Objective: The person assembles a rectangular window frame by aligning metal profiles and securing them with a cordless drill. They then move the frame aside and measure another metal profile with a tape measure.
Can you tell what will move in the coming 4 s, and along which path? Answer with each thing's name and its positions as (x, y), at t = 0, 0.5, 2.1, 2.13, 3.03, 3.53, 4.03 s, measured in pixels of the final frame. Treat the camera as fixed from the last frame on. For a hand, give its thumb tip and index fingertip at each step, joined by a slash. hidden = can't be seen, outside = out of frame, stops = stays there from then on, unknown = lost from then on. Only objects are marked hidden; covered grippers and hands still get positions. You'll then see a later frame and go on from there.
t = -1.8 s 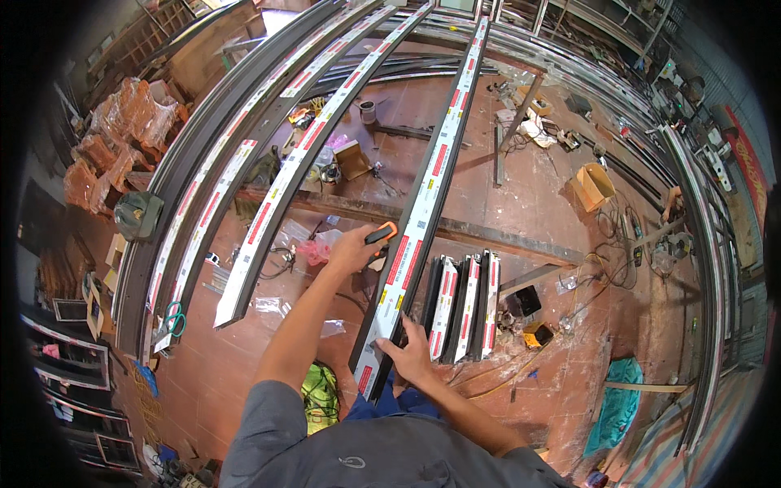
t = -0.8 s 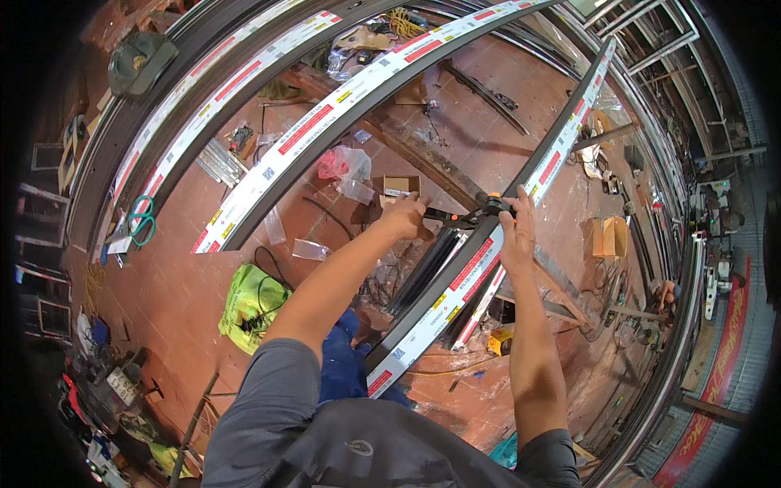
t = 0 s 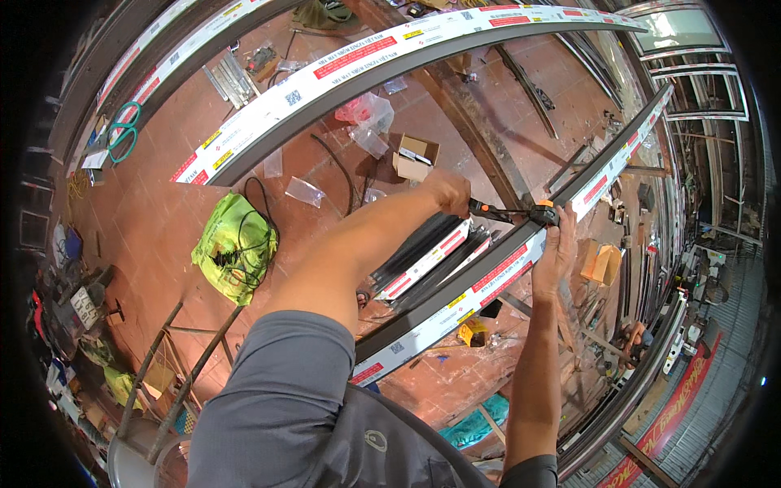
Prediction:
long dark aluminum profile with white label film: (564, 210) (572, 207) (617, 160) (621, 157) (617, 153) (628, 156) (625, 154)
black and orange bar clamp: (511, 213) (503, 211) (491, 218) (492, 219) (485, 208) stops
left hand: (468, 218)/(452, 204) (459, 214)/(451, 202) (446, 206)/(439, 191) (446, 207)/(439, 192) (447, 211)/(437, 198) (447, 215)/(438, 205) (456, 223)/(445, 213)
right hand: (553, 225)/(556, 207) (501, 253)/(547, 239) (584, 183)/(581, 200) (575, 187)/(571, 203) (582, 177)/(568, 182) (578, 188)/(562, 189) (576, 186)/(557, 189)

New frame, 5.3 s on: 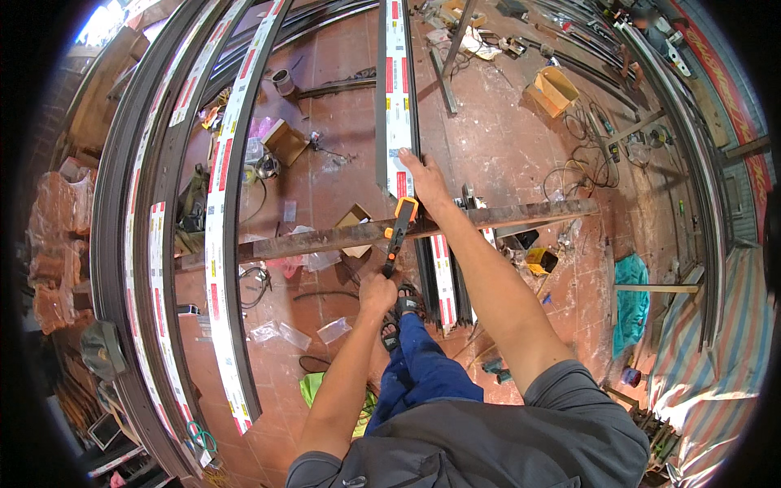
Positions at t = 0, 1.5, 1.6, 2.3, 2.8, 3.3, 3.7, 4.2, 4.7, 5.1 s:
long dark aluminum profile with white label film: (397, 70) (396, 72) (395, 74) (400, 70) (396, 71) (402, 63) (400, 72) (392, 75) (389, 85) (383, 97)
black and orange bar clamp: (399, 233) (397, 234) (395, 233) (391, 232) (388, 232) (385, 234) (390, 239) (402, 242) (429, 243) (416, 243)
left hand: (398, 271)/(383, 281) (398, 266)/(389, 265) (399, 265)/(390, 264) (402, 269)/(382, 266) (397, 273)/(380, 278) (395, 275)/(380, 263) (394, 279)/(379, 267) (400, 279)/(386, 269) (415, 283)/(398, 267) (414, 285)/(394, 262)
right hand: (403, 151)/(406, 158) (403, 151)/(396, 166) (402, 150)/(395, 164) (400, 152)/(394, 161) (396, 152)/(390, 161) (398, 156)/(394, 161) (398, 157)/(394, 162) (403, 157)/(400, 161) (429, 143)/(427, 144) (421, 145)/(420, 147)

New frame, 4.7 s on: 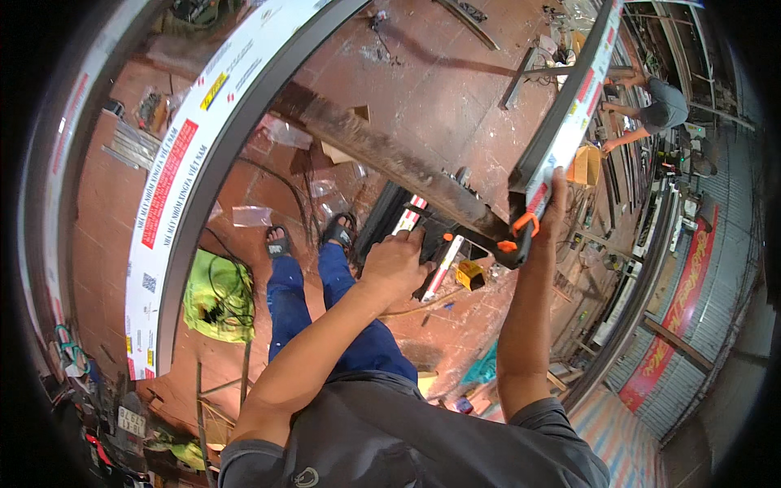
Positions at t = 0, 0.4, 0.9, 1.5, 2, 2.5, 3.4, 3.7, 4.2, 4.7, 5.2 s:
long dark aluminum profile with white label film: (583, 91) (580, 99) (573, 104) (578, 91) (596, 94) (592, 87) (593, 94) (596, 94) (593, 95) stops
black and orange bar clamp: (470, 238) (471, 236) (473, 238) (471, 239) (438, 209) (423, 194) (432, 197) (421, 193) (420, 196) (419, 206) (413, 198)
left hand: (429, 265)/(415, 231) (432, 271)/(426, 231) (421, 270)/(432, 237) (430, 259)/(424, 228) (421, 248)/(394, 230) (418, 222)/(395, 225) (422, 228)/(399, 215) (402, 229)/(393, 207) (400, 227)/(393, 211) (403, 229)/(390, 212) (396, 228)/(386, 204)
right hand: (563, 170)/(548, 159) (566, 170)/(550, 161) (570, 172)/(552, 160) (564, 172)/(546, 165) (542, 161)/(521, 148) (537, 155)/(515, 143) (535, 156)/(513, 142) (540, 157)/(515, 143) (532, 166)/(502, 154) (535, 181)/(501, 176) (535, 178)/(523, 166)

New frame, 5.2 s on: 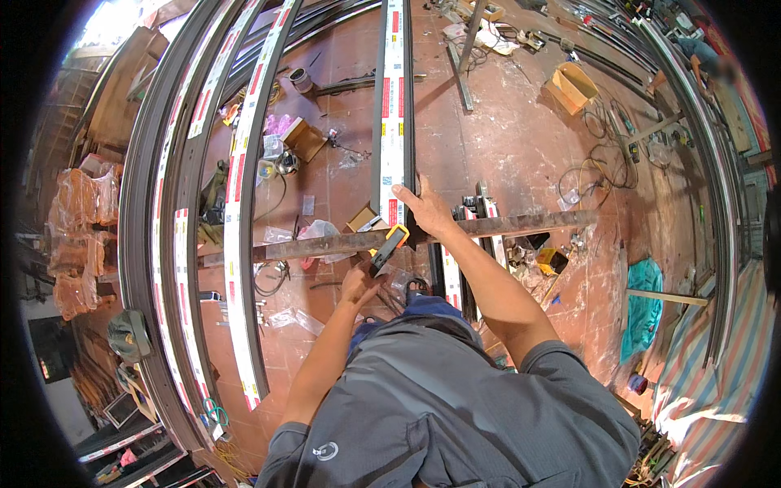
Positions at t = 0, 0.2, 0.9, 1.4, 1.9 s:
left hand: (387, 274)/(374, 264) (383, 279)/(372, 269) (401, 270)/(391, 266) stops

